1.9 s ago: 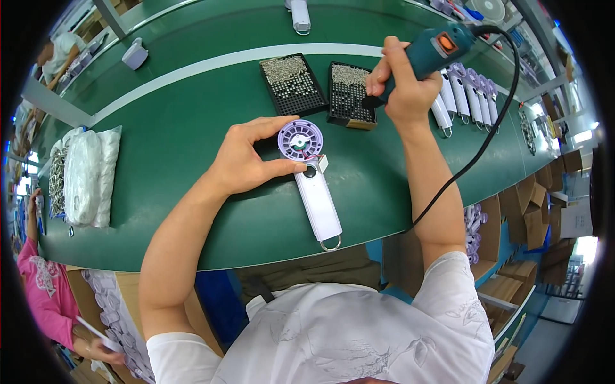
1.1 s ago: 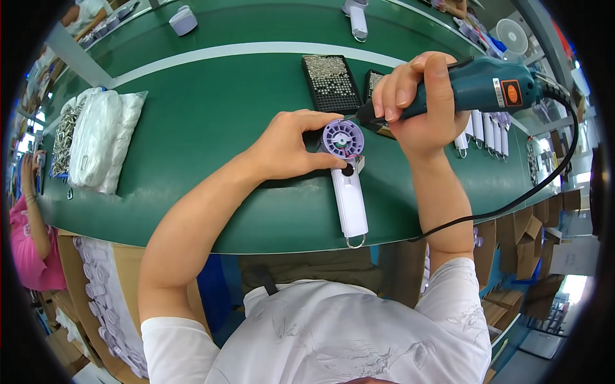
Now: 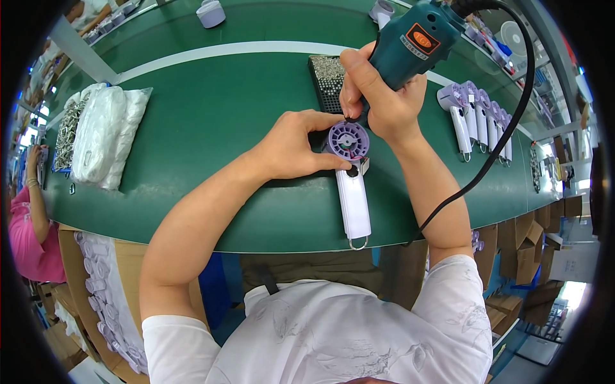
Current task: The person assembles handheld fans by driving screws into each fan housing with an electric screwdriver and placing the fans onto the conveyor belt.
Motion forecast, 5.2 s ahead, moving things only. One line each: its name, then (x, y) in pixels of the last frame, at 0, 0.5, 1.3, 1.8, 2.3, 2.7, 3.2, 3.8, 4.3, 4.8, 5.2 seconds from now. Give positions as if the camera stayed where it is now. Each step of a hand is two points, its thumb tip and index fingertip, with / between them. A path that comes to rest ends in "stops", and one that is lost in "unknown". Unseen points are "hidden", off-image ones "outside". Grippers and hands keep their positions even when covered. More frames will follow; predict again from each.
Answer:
teal electric screwdriver: (406, 50) (454, 56) (423, 49) (410, 37) (460, 61) (454, 60) (434, 67) (426, 70) (366, 212) (442, 163) (439, 120)
lilac and white handheld fan: (352, 181) (351, 183) (349, 183) (348, 182) (345, 179) (347, 179) (348, 180) (346, 175) (367, 172) (435, 143) (431, 109)
left hand: (345, 168)/(341, 123) (343, 170)/(345, 125) (339, 171)/(346, 125) (339, 168)/(346, 124) (336, 167)/(337, 121) (337, 167)/(339, 122) (338, 168)/(341, 124) (337, 163)/(341, 124) (356, 176)/(360, 128) (348, 165)/(355, 123) (334, 151)/(340, 122)
right hand: (345, 58)/(348, 72) (428, 35)/(416, 35) (394, 27)/(388, 38) (374, 27)/(374, 34) (469, 33)/(450, 39) (433, 52)/(408, 59) (384, 73)/(379, 84) (384, 99)/(367, 95) (367, 222)/(385, 187) (438, 173)/(444, 167) (434, 131)/(443, 128)

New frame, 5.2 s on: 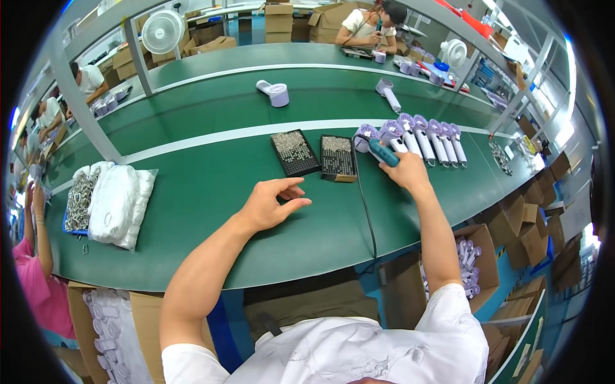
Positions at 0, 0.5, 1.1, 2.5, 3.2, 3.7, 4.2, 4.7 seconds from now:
teal electric screwdriver: (386, 156) (385, 124) (407, 139) (346, 99) (337, 104) (331, 103) (338, 104) (316, 132)
lilac and white handheld fan: (273, 92) (273, 92) (287, 95) (237, 159) (251, 168) stops
left hand: (303, 202)/(302, 180) (267, 138)/(266, 128) (273, 94)/(284, 83) (245, 160)/(252, 172) (262, 181)/(262, 189) (262, 178)/(263, 186) (267, 176)/(268, 185) (270, 176)/(273, 183)
right hand: (384, 166)/(392, 161) (376, 133)/(387, 136) (384, 146)/(382, 148) (325, 90)/(318, 93) (316, 92)/(313, 104) (309, 96)/(311, 112) (318, 95)/(313, 100) (303, 125)/(284, 133)

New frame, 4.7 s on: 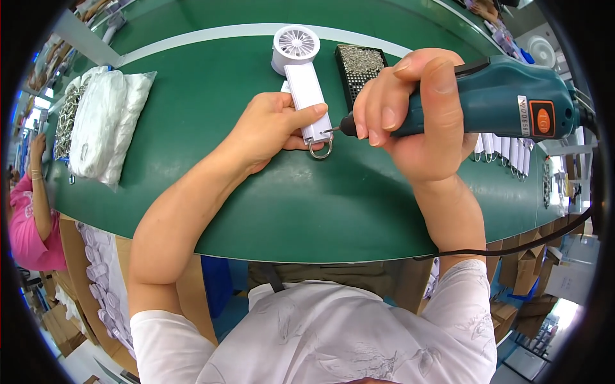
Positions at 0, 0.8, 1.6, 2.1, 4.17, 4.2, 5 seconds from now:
teal electric screwdriver: (471, 101) (444, 89) (419, 100) (377, 112) (470, 51) (470, 51) (461, 47)
lilac and white handheld fan: (304, 86) (309, 85) (288, 128) (324, 180) (344, 179) stops
left hand: (325, 105)/(325, 112) (328, 107)/(327, 115) (271, 165)/(251, 151) (310, 193)/(290, 158) (334, 166)/(345, 113) stops
right hand: (451, 71)/(402, 64) (376, 72)/(368, 91) (380, 94)/(374, 95) (351, 127)/(349, 118) (446, 22)/(437, 34) (447, 22)/(438, 34) (427, 24)/(427, 30)

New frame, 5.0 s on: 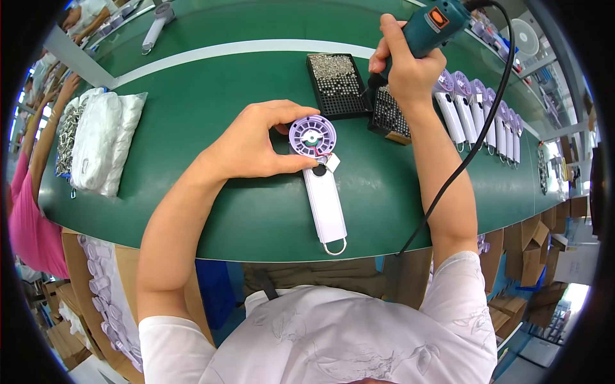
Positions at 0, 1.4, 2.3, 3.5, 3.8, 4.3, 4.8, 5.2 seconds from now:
teal electric screwdriver: (421, 38) (404, 67) (485, 84) (454, 69) (483, 97) (472, 108) (410, 57) (469, 54)
lilac and white handheld fan: (320, 179) (330, 186) (330, 186) (329, 187) (343, 192) (346, 193) stops
left hand: (311, 164)/(318, 116) (320, 171)/(324, 136) (320, 174)/(330, 124) (320, 175)/(329, 122) (337, 177)/(339, 129) (340, 179)/(341, 133) stops
right hand: (384, 22)/(386, 28) (315, 76)/(314, 76) (458, 49)/(447, 51) (419, 49)/(417, 52) (473, 59)/(456, 59) (435, 76)/(414, 76) (337, 65)/(345, 71) (444, 29)/(418, 27)

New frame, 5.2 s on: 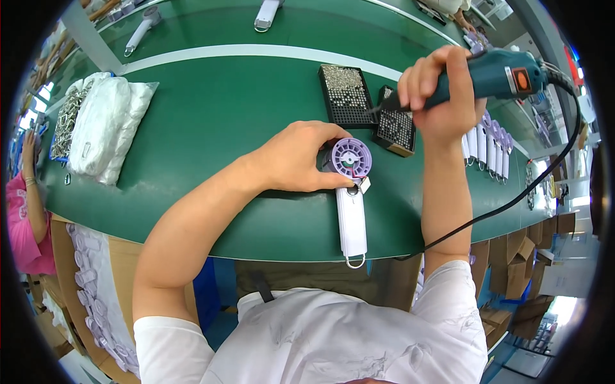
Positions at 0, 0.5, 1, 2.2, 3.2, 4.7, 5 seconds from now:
teal electric screwdriver: (471, 81) (438, 70) (437, 71) (465, 84) (446, 100) (515, 185) (519, 188)
lilac and white handheld fan: (352, 198) (344, 201) (345, 201) (339, 189) (332, 183) (510, 173) (509, 172)
lilac and white handheld fan: (267, 12) (267, 12) (267, 12) (267, 12) (267, 12) (267, 12) (375, 27)
left hand: (346, 184)/(347, 143) (342, 186)/(347, 142) (342, 187)/(346, 141) (333, 175)/(331, 135) (332, 171)/(330, 136) (349, 37)/(321, 40) (372, 34)/(349, 29)
right hand: (452, 58)/(430, 54) (416, 49)/(408, 53) (413, 51)/(406, 55) (436, 68)/(411, 67) (385, 119)/(368, 103) (507, 181)/(511, 193) (512, 184)/(512, 197)

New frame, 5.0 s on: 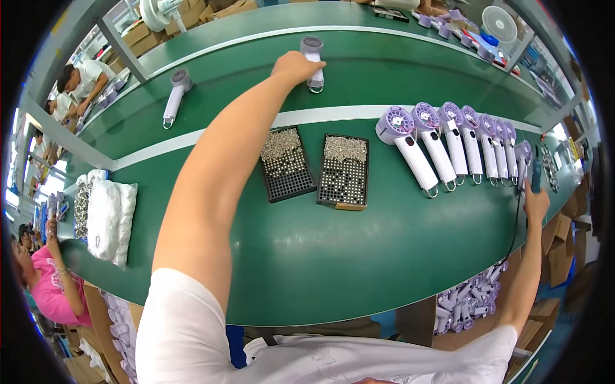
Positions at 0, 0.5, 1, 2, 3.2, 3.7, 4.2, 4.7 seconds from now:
teal electric screwdriver: (536, 180) (555, 237) (333, 108) (312, 102) (310, 114) (242, 203) (232, 212) (235, 213)
lilac and white handheld fan: (313, 63) (289, 55) (239, 190) hidden (247, 189) stops
left hand: (323, 67)/(301, 70) (305, 57)/(297, 67) (251, 200)/(250, 206) unknown
right hand: (527, 178)/(531, 193) (548, 216)/(543, 199) (281, 107)/(282, 107) (275, 94)/(278, 99) (275, 94)/(269, 107) (219, 185)/(210, 187) (210, 201)/(210, 206) (203, 215)/(220, 222)

